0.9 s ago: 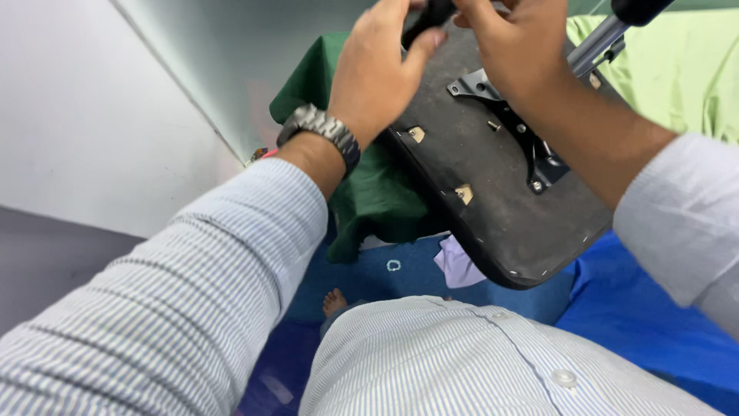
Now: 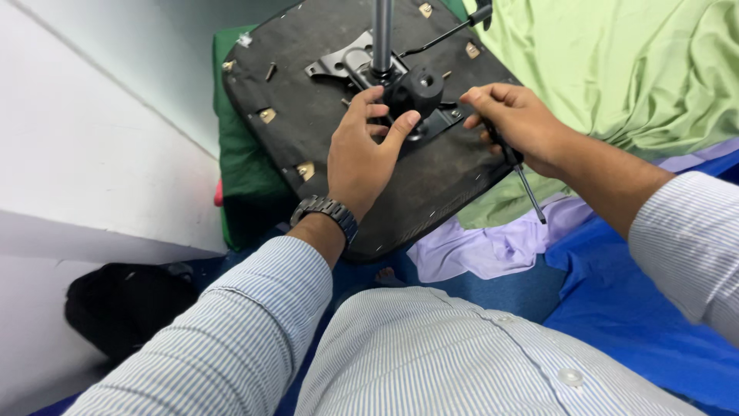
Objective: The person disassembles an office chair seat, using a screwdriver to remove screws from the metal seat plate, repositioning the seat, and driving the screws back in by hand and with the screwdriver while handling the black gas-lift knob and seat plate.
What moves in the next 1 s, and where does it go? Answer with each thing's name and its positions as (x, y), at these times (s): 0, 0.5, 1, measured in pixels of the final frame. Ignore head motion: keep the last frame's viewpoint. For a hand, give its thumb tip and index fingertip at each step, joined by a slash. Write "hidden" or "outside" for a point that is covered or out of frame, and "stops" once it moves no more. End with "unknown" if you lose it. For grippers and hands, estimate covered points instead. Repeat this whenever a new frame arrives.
black office chair seat with metal plate: (369, 110) (392, 115) (413, 109)
black-handled screwdriver: (516, 165) (557, 124) (486, 101)
left hand: (414, 113)/(383, 91) (466, 112)/(430, 76) (460, 116)/(420, 83)
right hand: (473, 96)/(462, 104) (503, 105)/(513, 80) (467, 86)/(462, 48)

